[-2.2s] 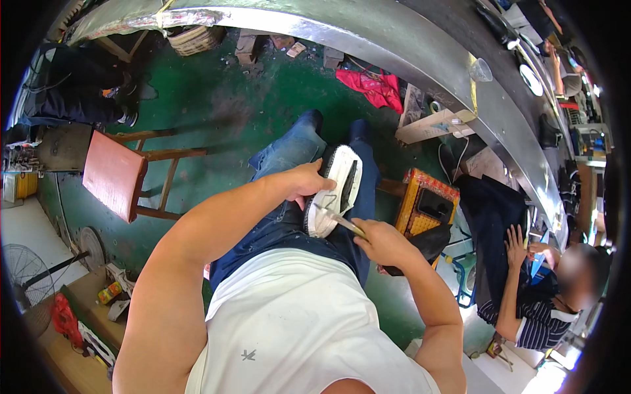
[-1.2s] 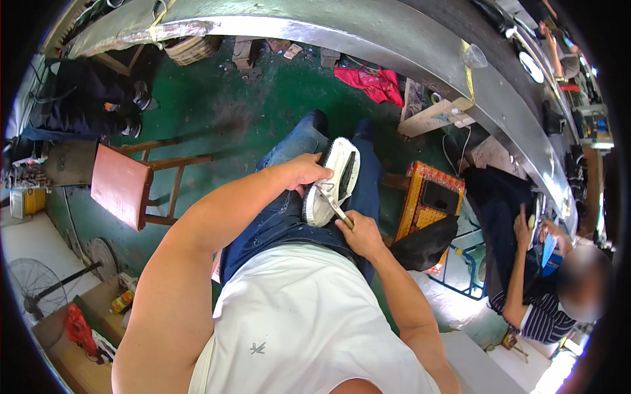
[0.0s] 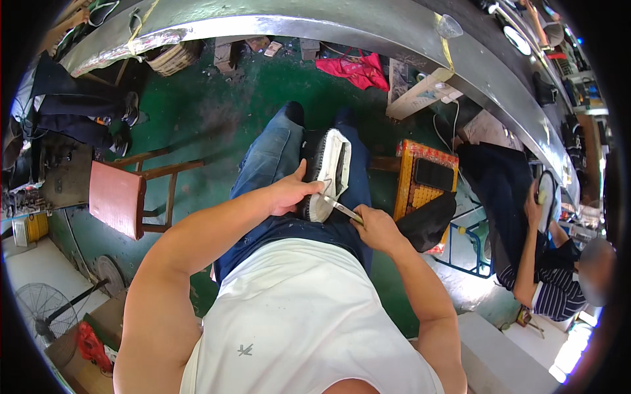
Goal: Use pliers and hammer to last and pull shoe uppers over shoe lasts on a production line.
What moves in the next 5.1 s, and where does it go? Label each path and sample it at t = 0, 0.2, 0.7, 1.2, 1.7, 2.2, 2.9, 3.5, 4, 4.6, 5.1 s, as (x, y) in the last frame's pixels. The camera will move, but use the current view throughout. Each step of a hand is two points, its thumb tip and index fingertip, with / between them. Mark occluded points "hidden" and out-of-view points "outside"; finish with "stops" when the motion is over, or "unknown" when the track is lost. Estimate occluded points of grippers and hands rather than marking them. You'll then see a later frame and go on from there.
metal lasting pliers: (343, 209) (335, 207) (345, 211) (354, 189) (343, 190) (372, 198) (373, 204) (376, 199) (381, 203) (380, 199) (379, 198)
black boot on green last: (328, 175) (326, 173) (329, 175) (330, 172) (330, 165) (313, 150) (337, 166) (338, 170) (338, 168) (313, 156) (313, 158)
left hand: (325, 185)/(304, 164) (322, 181)/(304, 162) (322, 198)/(302, 175) (321, 194)/(306, 173) (326, 207)/(305, 164) (303, 138)/(293, 110) (324, 138)/(336, 143) (332, 138)/(342, 150) (353, 147)/(341, 135) (294, 123)/(322, 136) (294, 124)/(318, 137)
right hand: (354, 223)/(358, 216) (350, 220)/(356, 213) (354, 229)/(352, 232) (358, 211)/(360, 219) (351, 206)/(356, 210) (376, 201)/(361, 209) (374, 228)/(376, 224) (374, 224)/(374, 217) (373, 219)/(369, 215) (373, 217)/(370, 214) (377, 222)/(375, 215)

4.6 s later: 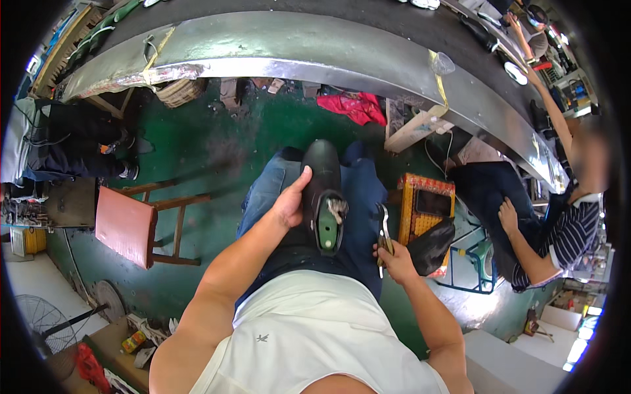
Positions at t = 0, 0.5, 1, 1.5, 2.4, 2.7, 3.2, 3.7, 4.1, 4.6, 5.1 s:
metal lasting pliers: (384, 232) (384, 231) (385, 236) (378, 238) (369, 219) (364, 223) (373, 222) (363, 217) (380, 191) (362, 193) (363, 241)
black boot on green last: (323, 197) (323, 198) (319, 208) (345, 208) (347, 213) (346, 210) (351, 210) (352, 207) (352, 208) (348, 210) (346, 211)
left hand: (307, 166)/(331, 178) (306, 168)/(327, 179) (306, 181)/(331, 186) (331, 221)/(326, 200) (331, 206)/(331, 194) (339, 220)/(331, 192) (349, 224)/(339, 185) (344, 211)/(347, 180) (349, 210)/(357, 188) (347, 209)/(327, 183) (354, 212)/(338, 184)
right hand: (378, 250)/(375, 247) (383, 253)/(381, 247) (382, 254)/(379, 251) (378, 263)/(377, 254) (385, 237)/(397, 232) (380, 229)/(382, 220) (396, 230)/(394, 205) (364, 231)/(365, 233) (385, 201)/(381, 211) (374, 206)/(379, 218) (374, 261)/(378, 261)

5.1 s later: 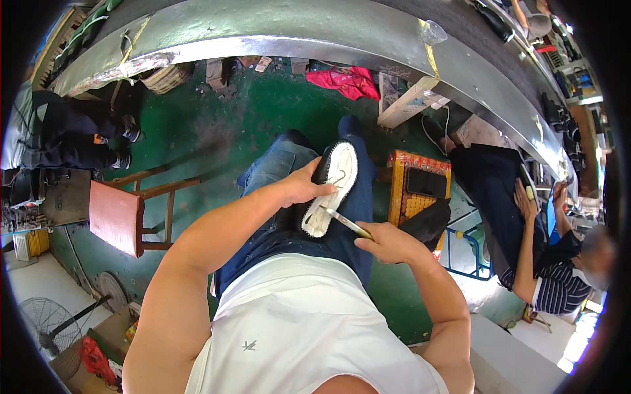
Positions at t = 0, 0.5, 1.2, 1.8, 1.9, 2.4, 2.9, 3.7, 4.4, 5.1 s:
metal lasting pliers: (346, 222) (344, 232) (346, 217) (370, 223) (369, 226) (349, 237) (358, 256) (404, 135) hidden hidden
black boot on green last: (328, 190) (330, 190) (339, 193) (327, 170) (335, 171) (323, 159) (354, 163) (476, 24) (471, 24) (469, 21)
left hand: (336, 191)/(320, 161) (334, 196)/(313, 160) (333, 224)/(314, 176) (310, 145)/(336, 152) (295, 130)/(337, 142) (298, 144)/(332, 154) (325, 158)/(327, 142) (341, 19)/(338, 7) outside outside
right hand: (356, 245)/(362, 244) (351, 246)/(359, 242) (352, 234)/(361, 235) (372, 231)/(365, 241) (367, 236)/(368, 243) (355, 256)/(368, 244) (350, 245)/(364, 183) (477, 26)/(477, 30) (459, 28)/(476, 39) (458, 26)/(471, 35)

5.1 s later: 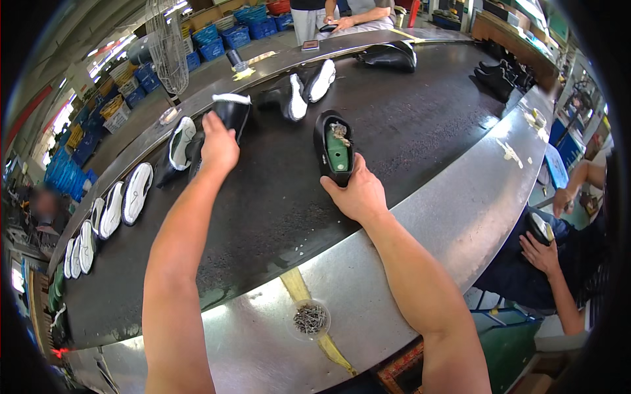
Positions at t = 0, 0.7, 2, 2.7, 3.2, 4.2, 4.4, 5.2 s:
black boot on green last: (334, 147) (340, 145) (348, 149) (354, 139) (358, 143) (371, 229) stops
black boot with white insole: (177, 148) (177, 148) (177, 148) (177, 148) (207, 135) outside outside outside
black boot with white insole: (290, 98) (295, 99) (249, 105) (131, 371) (123, 364) stops
black boot with white insole: (230, 116) (250, 279) stops
left hand: (236, 124)/(224, 112) (300, 107)/(285, 102) (220, 127)/(240, 129) (123, 349)/(101, 334) (203, 163)/(181, 140) outside outside outside
right hand: (329, 180)/(355, 163) (329, 178)/(358, 159) (334, 180)/(366, 160) (339, 170)/(376, 148) (342, 180)/(378, 155) (272, 388)/outside outside outside

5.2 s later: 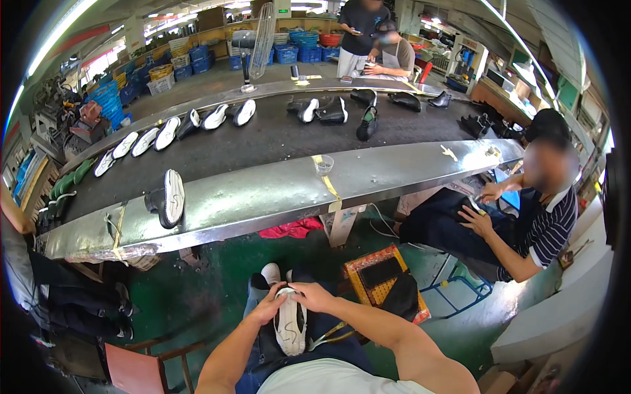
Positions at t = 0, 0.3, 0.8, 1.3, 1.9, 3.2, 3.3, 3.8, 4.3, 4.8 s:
metal lasting pliers: (329, 337) (329, 337) (329, 344) (371, 314) (321, 312) (331, 292) (332, 304) (346, 317) (344, 324) (332, 324)
black boot with white insole: (288, 321) (290, 319) (284, 323) (294, 325) (296, 325) (306, 324) (306, 325) (306, 325) (314, 319) (305, 323)
left hand: (286, 294)/(286, 283) (291, 294)/(289, 284) (278, 302)/(277, 287) (287, 307)/(284, 290) (290, 304)/(289, 290) (300, 326)/(292, 317) (296, 324)/(292, 317) (301, 339)/(297, 316) (318, 338)/(295, 316) (280, 321)/(296, 317)
right hand: (292, 297)/(289, 283) (296, 291)/(293, 286) (323, 344)/(321, 325) (355, 331)/(353, 333) (315, 321)/(321, 320) (316, 292)/(319, 298) (321, 299)/(321, 309) (327, 329)/(328, 319) (350, 333)/(341, 318) (330, 335)/(332, 329)

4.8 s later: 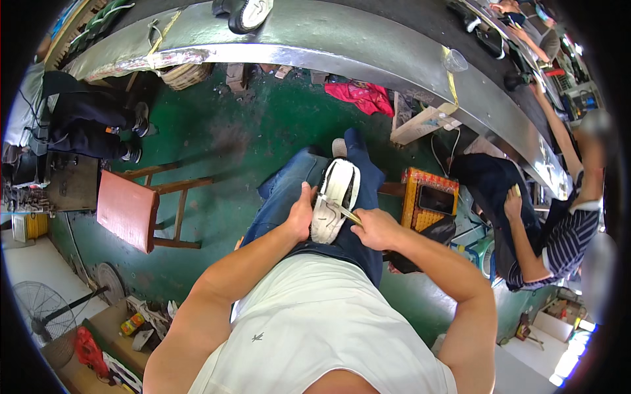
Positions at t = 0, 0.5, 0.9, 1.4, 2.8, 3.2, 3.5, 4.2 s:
metal lasting pliers: (345, 212) (353, 197) (364, 197) (348, 184) (379, 209) (379, 214) (377, 223) (357, 210)
left hand: (306, 185)/(323, 188) (314, 184)/(315, 180) (331, 202)/(334, 178) (327, 208)/(315, 186) (357, 167)/(346, 162) (350, 159)/(350, 170) (331, 183)/(335, 182) (335, 192)/(331, 184)
right hand: (353, 230)/(358, 223) (364, 213)/(367, 200) (372, 216)/(374, 217) (356, 199)/(367, 203) (377, 217)/(366, 223) (369, 228)/(367, 229) (380, 246)/(380, 235) (363, 229)/(368, 225)

